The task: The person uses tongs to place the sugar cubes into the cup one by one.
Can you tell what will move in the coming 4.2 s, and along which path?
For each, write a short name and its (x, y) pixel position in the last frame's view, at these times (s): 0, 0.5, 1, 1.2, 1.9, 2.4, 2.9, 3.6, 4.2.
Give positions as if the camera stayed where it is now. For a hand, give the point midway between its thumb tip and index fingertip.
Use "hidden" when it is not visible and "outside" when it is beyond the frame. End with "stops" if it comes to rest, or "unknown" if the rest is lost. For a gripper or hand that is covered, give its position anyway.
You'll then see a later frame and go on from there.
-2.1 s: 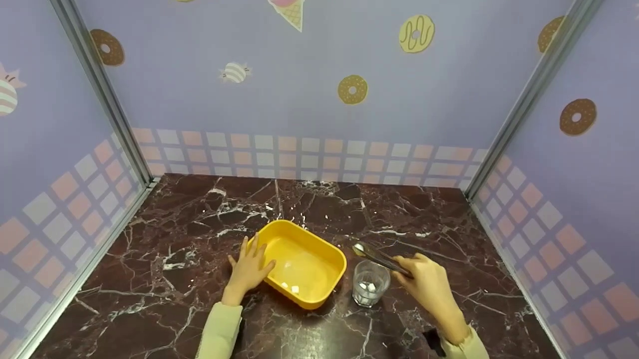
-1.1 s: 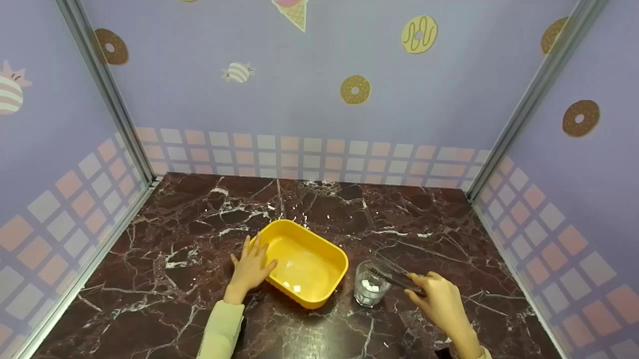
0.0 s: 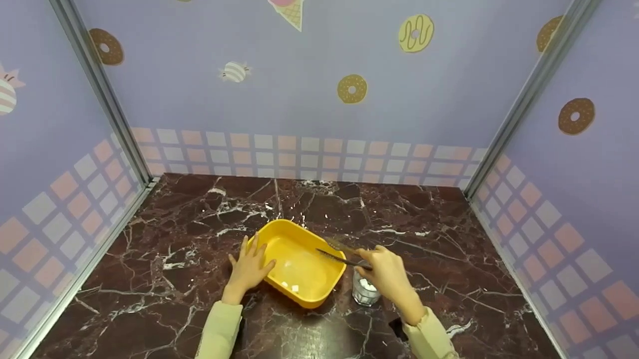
metal tongs: (345, 254) (322, 271) (316, 286) (315, 287) (315, 288) (322, 278) (352, 260) (394, 270) (395, 273)
white sugar cube: (295, 288) (295, 288) (295, 288) (295, 288) (296, 288) (302, 275) (331, 253) (369, 261) hidden
right hand: (351, 257) (326, 272) (322, 285) (321, 287) (322, 287) (328, 279) (359, 263) (397, 272) (399, 276)

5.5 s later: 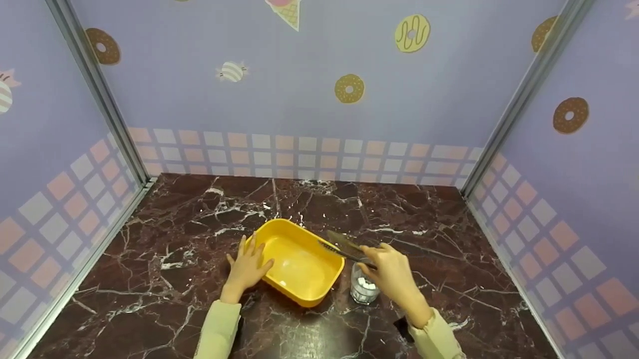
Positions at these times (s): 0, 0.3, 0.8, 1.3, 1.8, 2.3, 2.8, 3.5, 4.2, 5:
metal tongs: (349, 249) (327, 256) (306, 276) (303, 283) (302, 282) (310, 277) (329, 265) (381, 267) (389, 274) (377, 266)
white sugar cube: (283, 283) (283, 283) (283, 283) (283, 283) (284, 281) (291, 275) (310, 259) (359, 259) hidden hidden
right hand: (355, 252) (333, 259) (310, 278) (307, 284) (310, 282) (316, 279) (336, 269) (389, 272) (393, 278) (384, 268)

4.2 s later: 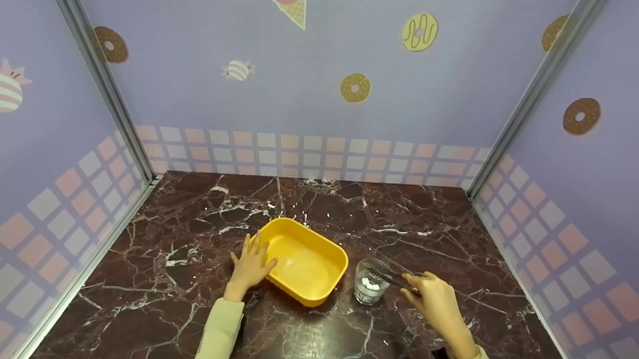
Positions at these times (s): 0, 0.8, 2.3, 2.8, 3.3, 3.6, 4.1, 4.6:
metal tongs: (393, 275) (381, 267) (315, 289) (303, 284) (293, 273) (295, 271) (324, 278) (348, 268)
right hand: (397, 279) (388, 269) (324, 285) (312, 281) (301, 273) (302, 270) (335, 271) (356, 269)

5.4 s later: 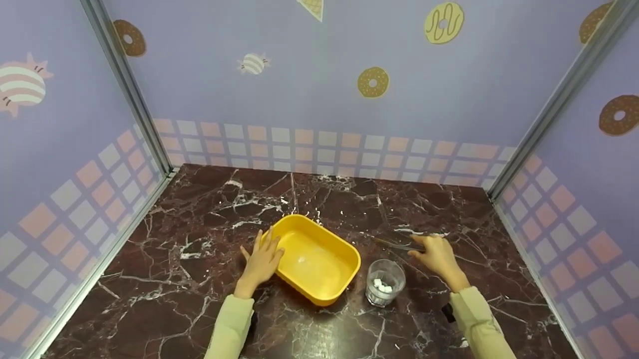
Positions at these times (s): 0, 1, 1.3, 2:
metal tongs: (402, 243) (377, 245) stops
right hand: (405, 240) (379, 243) (378, 245) (387, 245)

